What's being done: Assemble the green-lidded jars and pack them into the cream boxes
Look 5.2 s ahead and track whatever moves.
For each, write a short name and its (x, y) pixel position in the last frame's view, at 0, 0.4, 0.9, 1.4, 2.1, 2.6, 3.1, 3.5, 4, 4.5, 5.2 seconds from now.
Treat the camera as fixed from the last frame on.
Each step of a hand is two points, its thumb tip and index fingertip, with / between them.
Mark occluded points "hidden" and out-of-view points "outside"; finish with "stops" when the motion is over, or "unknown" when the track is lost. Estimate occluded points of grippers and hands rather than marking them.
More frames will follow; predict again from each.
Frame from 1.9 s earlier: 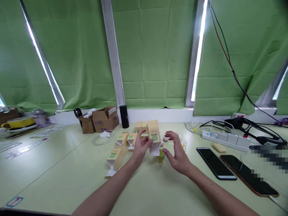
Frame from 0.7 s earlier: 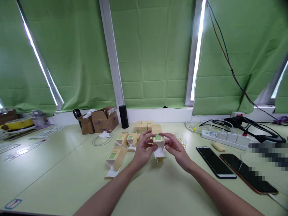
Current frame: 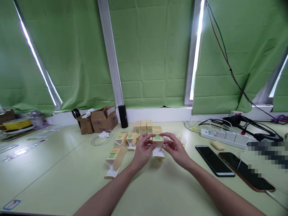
cream box with green label: (158, 141) (159, 142) (159, 142) (160, 141) (157, 138) (156, 137) (157, 137) (157, 136) (157, 137) (157, 135) (156, 133)
left hand: (157, 144)/(156, 136) (158, 145)/(156, 138) (158, 146)/(157, 138) (163, 156)/(158, 134) (157, 145)/(154, 135) (156, 144)/(153, 136) (157, 146)/(154, 137) (158, 146)/(154, 138) (158, 145)/(154, 140) (157, 146)/(154, 137) (154, 143)/(149, 132)
right hand: (162, 145)/(161, 136) (162, 144)/(161, 138) (163, 142)/(161, 138) (164, 141)/(163, 136) (166, 141)/(160, 136) (165, 143)/(159, 137) (161, 146)/(160, 137) (162, 144)/(160, 138) (162, 144)/(160, 139) (162, 144)/(160, 136) (161, 152)/(162, 133)

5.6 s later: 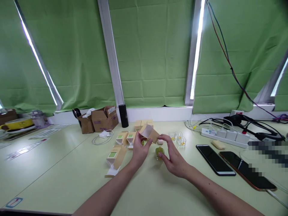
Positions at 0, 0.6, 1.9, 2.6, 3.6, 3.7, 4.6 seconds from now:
cream box with green label: (148, 133) (153, 142) (157, 151) (160, 155) stops
green-lidded glass jar: (160, 154) (163, 151) (168, 139) (161, 139) (161, 144) (161, 145) (160, 151)
left hand: (152, 138)/(146, 132) (153, 146)/(150, 135) (151, 142)/(153, 137) (155, 144)/(157, 139) (151, 151)/(156, 138) stops
right hand: (161, 153)/(159, 138) (167, 153)/(163, 143) (170, 140)/(172, 131) (166, 139)/(171, 132) (164, 146)/(164, 137) (164, 147)/(162, 140) (162, 147)/(162, 150)

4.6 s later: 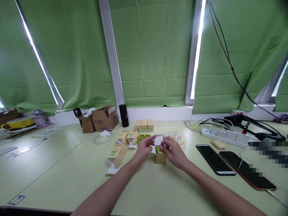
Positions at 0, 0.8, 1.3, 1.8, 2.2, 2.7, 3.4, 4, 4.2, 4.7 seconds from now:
left hand: (151, 150)/(156, 138) (152, 148)/(157, 137) (153, 148)/(157, 137) (159, 147)/(156, 139) (160, 148)/(156, 139) (160, 148)/(156, 139) (159, 148)/(153, 138) (159, 147)/(158, 147) (158, 148)/(158, 147) (155, 149)/(157, 147)
right hand: (162, 147)/(162, 149) (169, 141)/(164, 141) (168, 144)/(166, 139) (167, 145)/(166, 139) (166, 145)/(166, 140) (162, 146)/(165, 142) (162, 147)/(164, 143) (162, 148)/(163, 143) (165, 147)/(164, 143) (167, 150)/(164, 149)

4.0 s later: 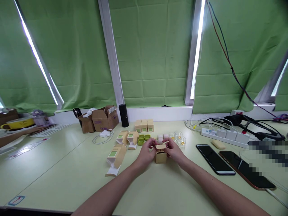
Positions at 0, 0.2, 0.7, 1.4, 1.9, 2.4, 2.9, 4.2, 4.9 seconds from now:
left hand: (159, 147)/(158, 147) (158, 148)/(158, 147) (155, 149)/(157, 147) (156, 151)/(157, 152) (155, 154)/(157, 154) (157, 152)/(156, 156) (153, 144)/(151, 153) (149, 143)/(152, 144) (160, 157)/(165, 144)
right hand: (162, 148)/(163, 143) (165, 147)/(164, 143) (167, 150)/(164, 149) (167, 150)/(167, 151) (168, 151)/(167, 152) (168, 152)/(167, 154) (171, 148)/(167, 141) (170, 153)/(169, 153) (169, 153)/(168, 152)

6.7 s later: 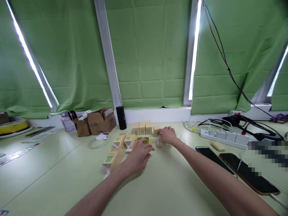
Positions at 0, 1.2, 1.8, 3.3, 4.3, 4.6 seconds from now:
green square lid: hidden (137, 144) hidden (154, 147) (159, 141) (155, 143)
left hand: (149, 155)/(155, 153) (150, 159)/(155, 158) (148, 156)/(152, 157) (149, 152)/(153, 155) (155, 144)/(155, 137) (153, 141)/(152, 142)
right hand: (162, 135)/(159, 135) (155, 131)/(156, 128) (158, 153)/(157, 152) (159, 152)/(157, 142) (165, 147)/(164, 137) (162, 149)/(161, 136)

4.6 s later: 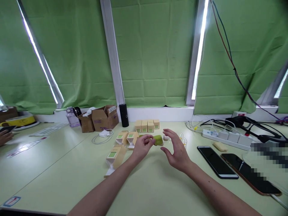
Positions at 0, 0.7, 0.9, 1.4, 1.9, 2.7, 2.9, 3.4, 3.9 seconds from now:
green square lid: (158, 140) (160, 143) (161, 142) (160, 144) (153, 137) (149, 136) (148, 135) (152, 138) (155, 140)
small gold ring handle: hidden hidden hidden hidden hidden hidden (156, 148) (163, 149) (166, 141)
left hand: (156, 139)/(154, 139) (156, 139)/(156, 146) (156, 142)/(156, 142) (157, 149)/(158, 138) (155, 142)/(153, 133) (146, 137)/(149, 132) (146, 137)/(149, 132) (151, 140)/(151, 133) (153, 142)/(153, 135)
right hand: (164, 147)/(164, 133) (162, 148)/(162, 139) (162, 147)/(162, 138) (166, 145)/(160, 139) (162, 142)/(162, 140) (156, 145)/(153, 145) (160, 150)/(156, 151) (167, 148)/(165, 147) (165, 143)/(165, 141)

